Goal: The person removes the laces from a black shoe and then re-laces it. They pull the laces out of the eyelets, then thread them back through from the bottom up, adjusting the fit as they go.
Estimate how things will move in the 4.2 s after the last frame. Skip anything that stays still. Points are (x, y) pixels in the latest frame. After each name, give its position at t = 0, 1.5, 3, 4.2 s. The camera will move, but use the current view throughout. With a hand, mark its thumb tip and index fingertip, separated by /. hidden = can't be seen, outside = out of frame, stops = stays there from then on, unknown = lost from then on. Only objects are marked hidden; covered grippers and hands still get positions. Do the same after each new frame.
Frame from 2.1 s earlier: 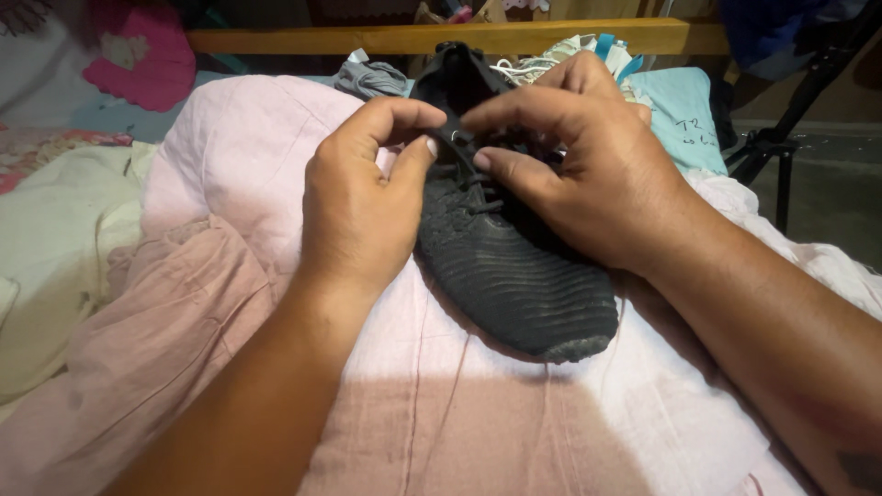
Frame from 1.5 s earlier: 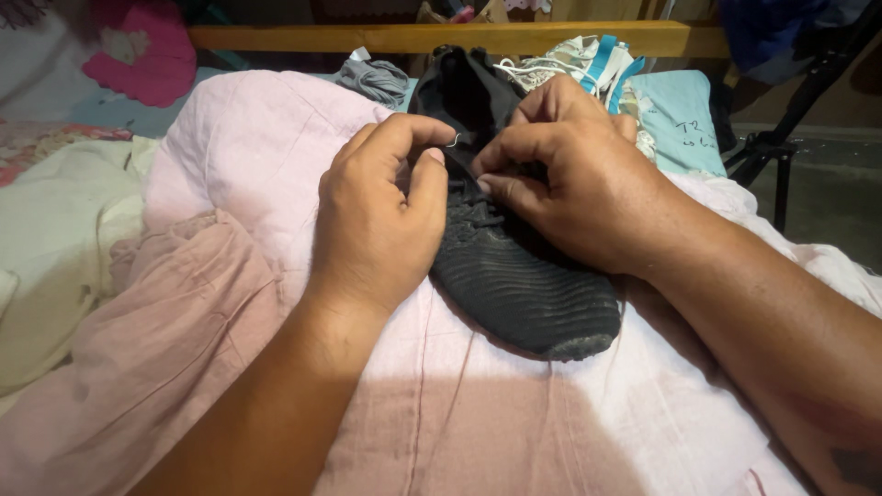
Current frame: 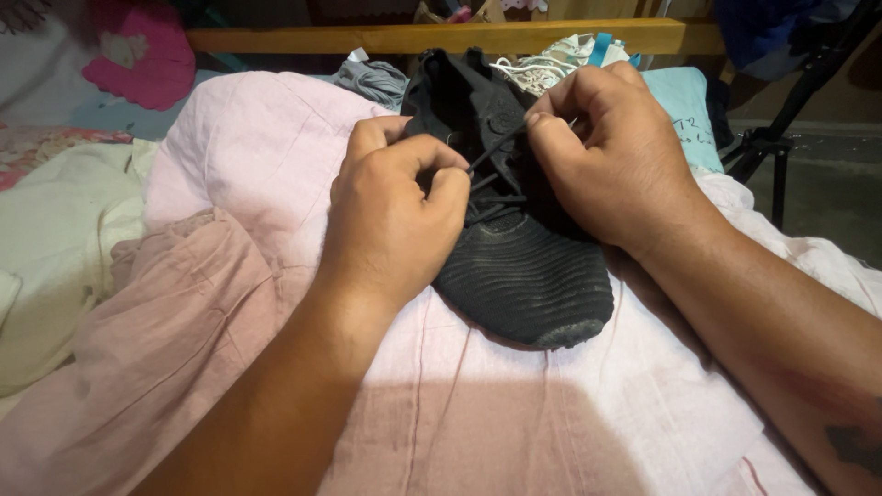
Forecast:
black shoelace: (491, 176) (471, 187) (487, 186) (500, 181)
left hand: (454, 171)/(461, 168) (442, 143)/(437, 131) (473, 162)/(446, 177) (453, 157)/(431, 180)
right hand: (535, 117)/(546, 124) (492, 177)/(500, 167) (491, 176)/(490, 165) (544, 95)/(543, 96)

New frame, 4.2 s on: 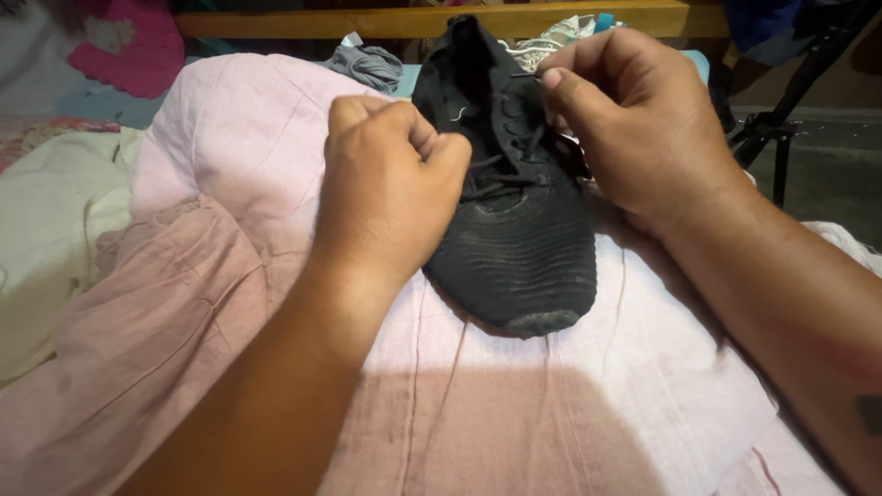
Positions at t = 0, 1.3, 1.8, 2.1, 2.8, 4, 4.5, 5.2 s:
black shoelace: (499, 165) (506, 158) (495, 162) (482, 148) (494, 156) (496, 154) (488, 153) (473, 143)
left hand: (450, 141)/(427, 164) (483, 157)/(474, 161) (465, 149)/(457, 155) (464, 129)/(451, 136) (477, 149)/(474, 148) (480, 149)/(477, 107) (472, 143)/(456, 142) (412, 155)/(408, 150)
right hand: (545, 74)/(544, 76) (526, 105)/(535, 111) (507, 136)/(514, 123) (497, 142)/(513, 102) (493, 179)/(536, 114) (509, 142)/(556, 85) (502, 152)/(548, 99) (515, 149)/(540, 112)

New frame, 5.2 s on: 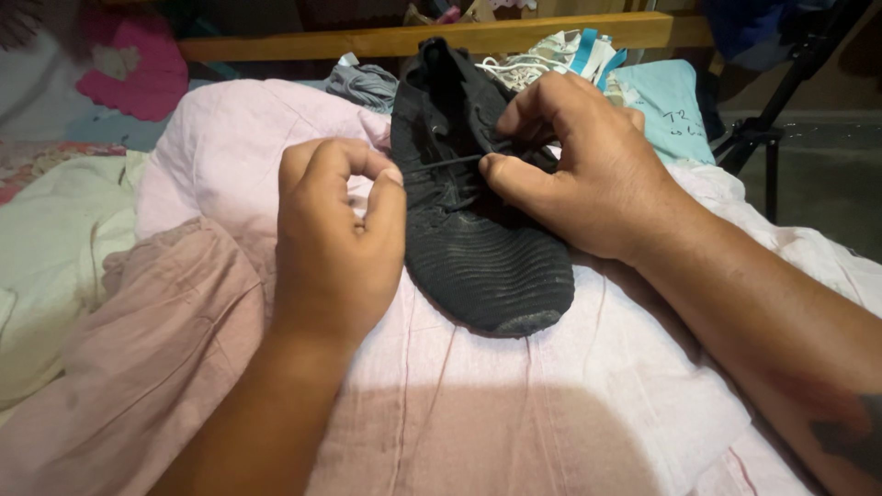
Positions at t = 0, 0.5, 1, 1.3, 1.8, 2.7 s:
black shoelace: (452, 165) (470, 170) (473, 175) (473, 176) (470, 180) (477, 183)
left hand: (393, 179)/(389, 175) (451, 161)/(449, 139) (469, 179)/(461, 174) (464, 178)/(458, 177) stops
right hand: (492, 169)/(516, 133) (490, 171)/(516, 135) (478, 180)/(506, 136) (481, 180)/(507, 140) (477, 182)/(503, 141) (484, 185)/(509, 141)

